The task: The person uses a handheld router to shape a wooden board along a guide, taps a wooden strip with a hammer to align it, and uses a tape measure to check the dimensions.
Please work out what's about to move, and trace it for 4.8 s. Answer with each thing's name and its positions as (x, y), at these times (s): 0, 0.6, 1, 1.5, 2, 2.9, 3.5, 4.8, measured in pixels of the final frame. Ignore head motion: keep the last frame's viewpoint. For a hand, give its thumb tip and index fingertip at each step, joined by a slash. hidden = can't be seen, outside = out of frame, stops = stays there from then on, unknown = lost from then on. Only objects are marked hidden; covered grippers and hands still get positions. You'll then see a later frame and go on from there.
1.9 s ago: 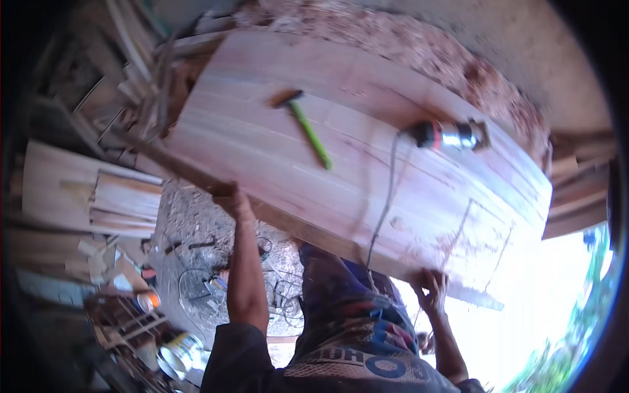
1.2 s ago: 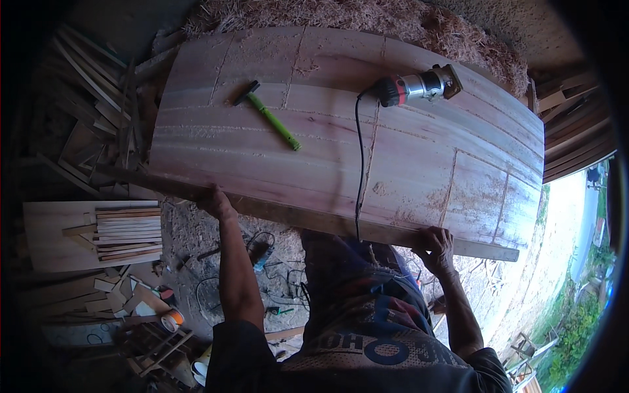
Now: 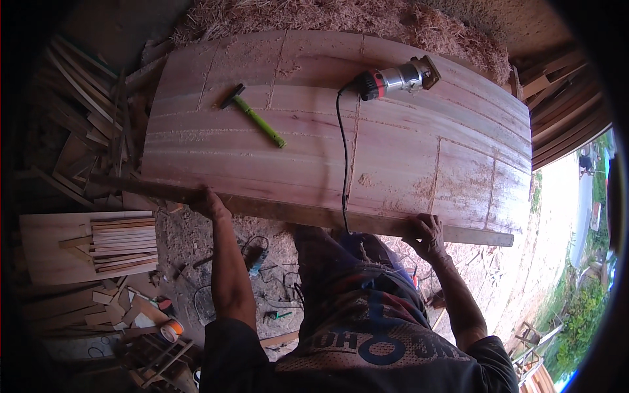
long dark wooden guide strip: (299, 214) (299, 214) (289, 213) (294, 216) (313, 217) (272, 209) (223, 203) (215, 203)
green-handled hammer: (255, 116) (255, 116) (253, 114) (270, 108) (424, 254) (394, 212) (314, 183) (297, 176)
left hand: (206, 181)/(194, 197) (235, 188)/(231, 194) (237, 191)/(232, 200) (238, 197)/(225, 205) (234, 188)/(228, 200) (236, 184)/(217, 205) (194, 185)/(181, 203) (193, 187)/(186, 204)
right hand: (405, 240)/(411, 220) (395, 234)/(401, 211) (271, 154)/(266, 137) (283, 132)/(285, 129) (424, 263)/(418, 247) (401, 220)/(389, 195) (333, 195)/(312, 171) (315, 189)/(299, 167)

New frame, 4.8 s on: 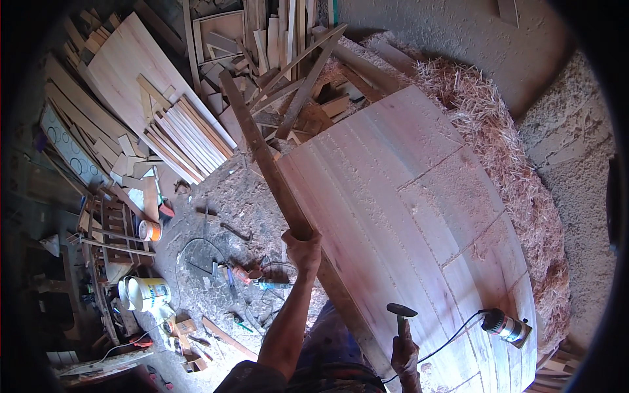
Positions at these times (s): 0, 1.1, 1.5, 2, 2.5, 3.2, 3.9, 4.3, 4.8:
long dark wooden guide strip: (326, 275) (333, 268) (334, 272) (334, 283) (350, 314) (357, 327) (377, 352) stops
green-handled hammer: (403, 332) (319, 222) (297, 217) (391, 254) (471, 388) stops
corded silver, red and black trim router: (506, 327) (506, 327) (506, 327) (506, 327) (506, 327) (499, 320) (456, 351) (440, 356) (441, 359)
left hand: (317, 230)/(294, 230) (313, 226)/(293, 221) (317, 228)/(294, 223) (307, 226)/(287, 222) (336, 277)/(308, 269) (350, 294)/(324, 282) (413, 332)/(423, 320) (426, 373)/(433, 352) (404, 359)/(403, 339)
right hand: (397, 341)/(407, 320) (333, 239)/(325, 214) (313, 228)/(299, 204) (386, 278)/(392, 254) (462, 390)/(473, 381) (503, 340)/(507, 312) (455, 362)/(469, 340) (426, 357)/(440, 331) (417, 375)/(428, 354)

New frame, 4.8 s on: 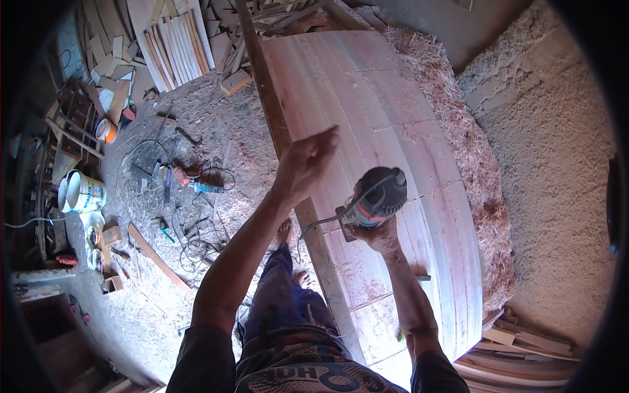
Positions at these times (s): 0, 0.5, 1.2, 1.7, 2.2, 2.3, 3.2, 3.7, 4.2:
corded silver, red and black trim router: (374, 201) (361, 218) (365, 233) (361, 234) (353, 202) (352, 195) (361, 217) (369, 227) (372, 237)
left hand: (332, 142)/(331, 129) (292, 157)/(282, 160) (292, 156)/(282, 160) (291, 157)/(279, 159) (290, 157)/(280, 160) (292, 156)/(283, 159) (292, 155)/(279, 157) stops
right hand: (347, 229)/(357, 201) (336, 243)/(341, 213) (346, 250)/(351, 219) (357, 234)/(353, 213) (332, 217)/(328, 202) (323, 219)/(329, 193) (335, 239)/(340, 214) (362, 229)/(350, 219) (374, 231)/(358, 224)

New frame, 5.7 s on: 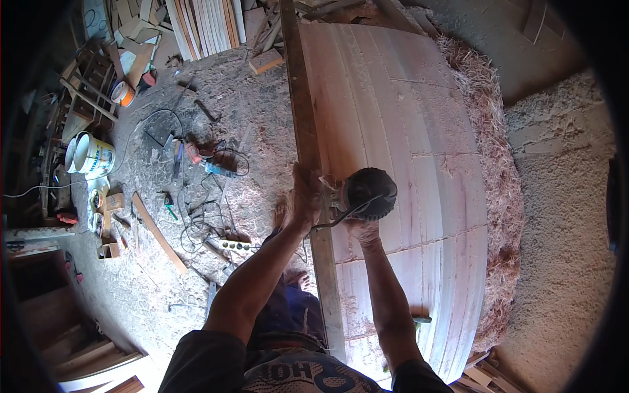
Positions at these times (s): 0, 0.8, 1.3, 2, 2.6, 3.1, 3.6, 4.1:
long dark wooden guide strip: (320, 241) (319, 234) (320, 236) (318, 210) (313, 193) (310, 175) (309, 155) (308, 150)
corded silver, red and black trim router: (364, 196) (356, 149) (352, 120) (351, 127) (343, 95) (339, 71) (334, 51) (329, 34)
left hand: (318, 170)/(306, 163) (322, 177)/(295, 165) (321, 182)/(297, 168) (303, 82)/(295, 90) (302, 84)/(296, 93) (304, 90)/(296, 96) (305, 90)/(297, 101) (306, 100)/(301, 110)
right hand: (331, 213)/(341, 186) (323, 168)/(340, 138) (335, 129)/(340, 115) (321, 144)/(332, 118) (314, 111)/(325, 88) (313, 85)/(323, 65) (311, 67)/(321, 47) (306, 47)/(317, 34)

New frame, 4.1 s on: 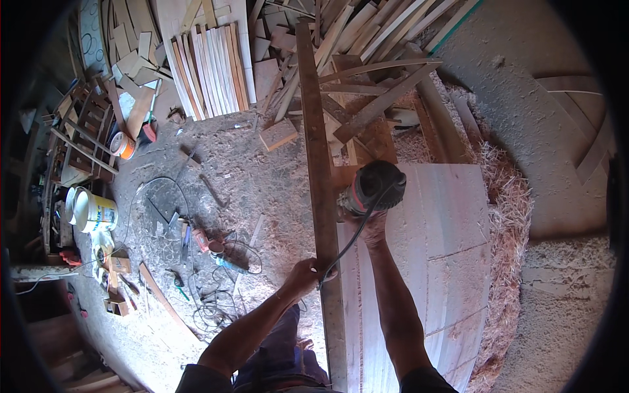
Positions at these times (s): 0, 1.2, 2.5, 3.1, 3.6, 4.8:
long dark wooden guide strip: (334, 334) (335, 334) (335, 362) (337, 382) stops
corded silver, red and black trim router: (371, 192) (367, 157) (377, 356) (376, 369) outside outside
left hand: (334, 272)/(326, 273) (334, 270)/(327, 274) (336, 273)/(330, 269) (336, 313)/(329, 310) (338, 313)/(327, 302) (337, 313)/(327, 314)
right hand: (340, 212)/(355, 187) (338, 185)/(355, 163) (363, 357)/(364, 336) (349, 376)/(361, 360) outside/(378, 390) outside/(373, 388)

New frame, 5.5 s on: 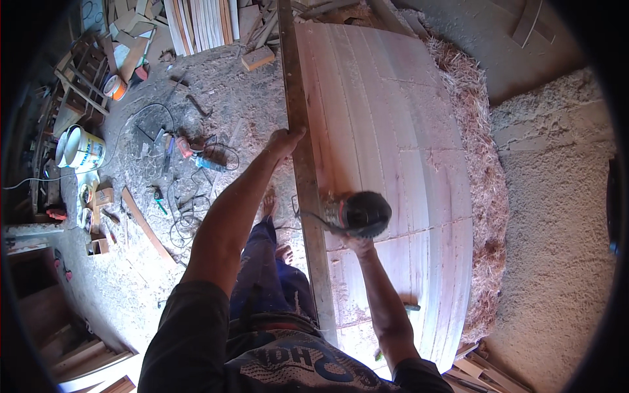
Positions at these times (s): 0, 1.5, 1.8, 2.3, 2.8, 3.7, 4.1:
long dark wooden guide strip: (313, 233) (349, 263) (349, 263) (349, 263) (349, 263) hidden hidden
corded silver, red and black trim router: (358, 215) (358, 216) (364, 244) (276, 348) (259, 354) (270, 323) (272, 322)
left hand: (305, 128)/(297, 140) (339, 191)/(350, 173) (358, 205)/(371, 198) (358, 234)/(374, 232) (373, 291)/(395, 289) (379, 307)/(400, 309) (389, 313)/(408, 315)
right hand: (333, 230)/(339, 203) (341, 244)/(367, 222) (339, 265)/(369, 259) (250, 334)/(264, 351) (248, 342)/(248, 344) (281, 323)/(280, 318) (284, 324)/(281, 318)

